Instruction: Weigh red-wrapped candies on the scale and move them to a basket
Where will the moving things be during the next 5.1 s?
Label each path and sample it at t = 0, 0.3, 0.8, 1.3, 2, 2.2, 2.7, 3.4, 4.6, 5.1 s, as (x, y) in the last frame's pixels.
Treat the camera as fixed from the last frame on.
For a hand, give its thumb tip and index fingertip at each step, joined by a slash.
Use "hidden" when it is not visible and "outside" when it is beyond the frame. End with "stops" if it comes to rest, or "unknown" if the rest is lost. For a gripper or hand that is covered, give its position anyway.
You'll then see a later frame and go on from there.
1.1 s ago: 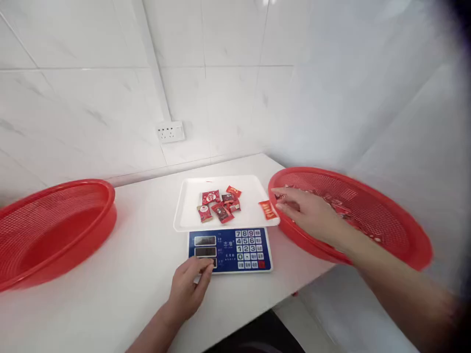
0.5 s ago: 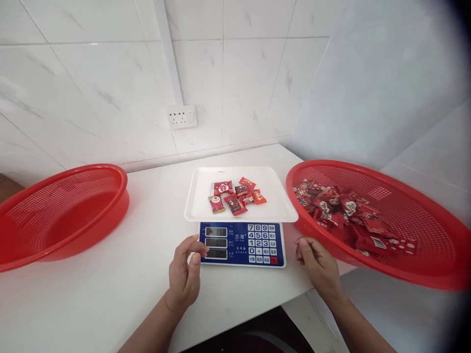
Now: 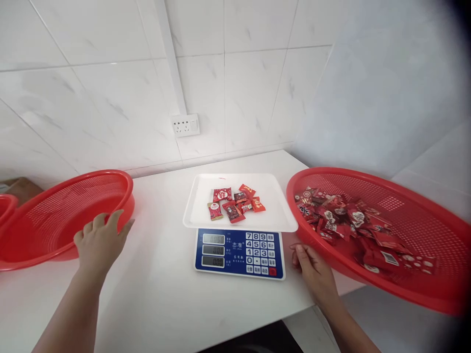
red perforated plastic basket: (65, 218) (109, 208) (125, 202) stops
oblong red and black candy: (233, 211) (233, 211) (233, 211) (233, 211) (233, 211) (234, 211) (150, 198) (133, 216) stops
left hand: (131, 219)/(119, 210) (166, 218)/(156, 207) (227, 197)/(230, 184) (186, 186)/(185, 184) (193, 190)/(192, 180) (241, 217)/(236, 205) (189, 182)/(185, 176) (261, 201)/(253, 194) (212, 191)/(220, 188) unknown
right hand: (296, 246)/(290, 250) (295, 247)/(288, 251) (294, 249)/(287, 252) (290, 248)/(284, 251) (291, 249)/(285, 253) (292, 249)/(286, 253) (291, 249)/(284, 253) (292, 249)/(284, 252) (290, 251)/(285, 258) (323, 209)/(313, 199)

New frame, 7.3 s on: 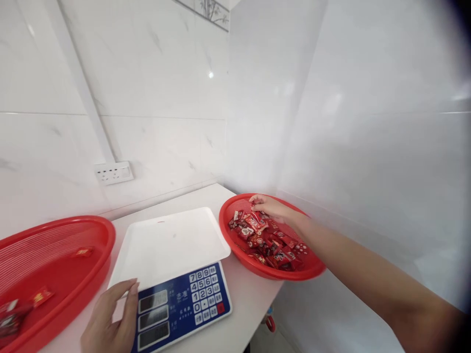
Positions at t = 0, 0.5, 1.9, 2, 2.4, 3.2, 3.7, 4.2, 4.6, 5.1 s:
dark red candy with white lettering: hidden (182, 216) (197, 237) stops
large red packet with barcode: hidden hidden hidden hidden hidden (274, 245) (237, 216) (191, 234) (168, 251) (168, 251)
right hand: (252, 209)/(250, 203) (180, 223)/(179, 215) (274, 246)/(268, 238) (272, 245)/(270, 240) (266, 230)/(259, 227) (268, 240)/(263, 233) (236, 209)/(238, 205) (191, 221)/(193, 220) (204, 209)/(205, 208) (231, 232)/(225, 221)

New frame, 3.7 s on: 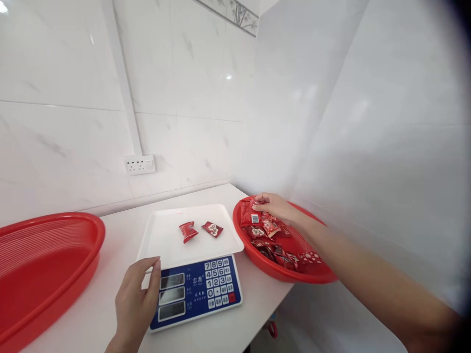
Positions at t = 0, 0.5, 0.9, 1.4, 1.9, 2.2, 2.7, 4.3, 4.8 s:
large red packet with barcode: (252, 215) (207, 226) (186, 239) stops
right hand: (252, 207)/(254, 204) (210, 214)/(211, 213) (222, 204)/(222, 204) (246, 228)/(239, 218) (218, 234)/(211, 224) (270, 233)/(262, 222) (268, 237)/(259, 225) (278, 260)/(268, 244) (284, 257)/(283, 249)

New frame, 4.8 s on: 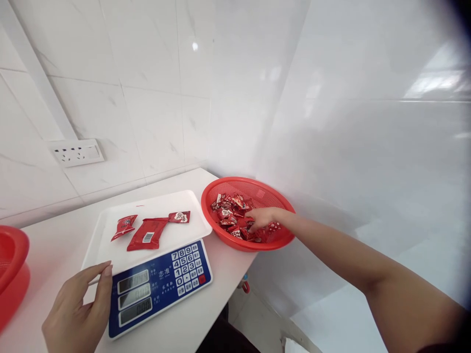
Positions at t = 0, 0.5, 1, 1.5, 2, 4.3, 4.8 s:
square red candy with dark logo: hidden hidden (173, 205) (170, 205) (167, 204) (150, 204) (150, 204)
red packet with orange pattern: hidden hidden (181, 203) (241, 200) (178, 206) (164, 226) (164, 226)
left hand: (108, 272)/(106, 265) (107, 272)/(107, 266) (99, 276)/(102, 269) (103, 271)/(105, 265) (98, 276)/(102, 268) unknown

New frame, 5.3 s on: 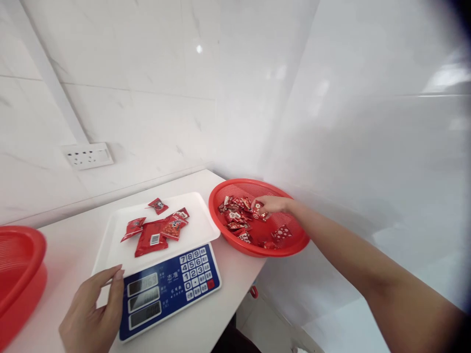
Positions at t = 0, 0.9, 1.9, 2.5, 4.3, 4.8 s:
large red packet with barcode: (152, 237) (152, 237) (152, 237) (166, 231) (254, 231) (254, 231)
red packet with floral pattern: (259, 210) (195, 222) hidden hidden hidden hidden
left hand: (120, 274)/(118, 265) (107, 279)/(110, 271) (138, 269)/(139, 254) (185, 240)/(182, 225) unknown
right hand: (261, 214)/(252, 210) (194, 227)/(190, 223) (249, 239)/(247, 228) (244, 245)/(242, 238) (239, 220)/(240, 222) unknown

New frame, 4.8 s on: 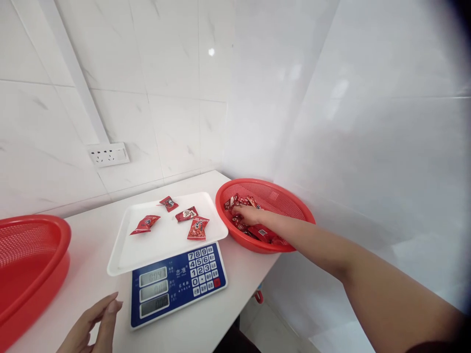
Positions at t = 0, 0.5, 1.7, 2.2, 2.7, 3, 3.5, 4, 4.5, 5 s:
dark red candy with white lettering: (187, 214) (187, 214) (187, 214) (187, 214) (187, 214) (187, 214) (187, 214) (187, 214) (187, 214) (173, 202)
tiny dark red candy: hidden hidden (158, 236) (158, 236) (158, 236) (158, 236) (159, 236) (95, 268) outside outside
oblong dark red candy: hidden (229, 191) (179, 230) stops

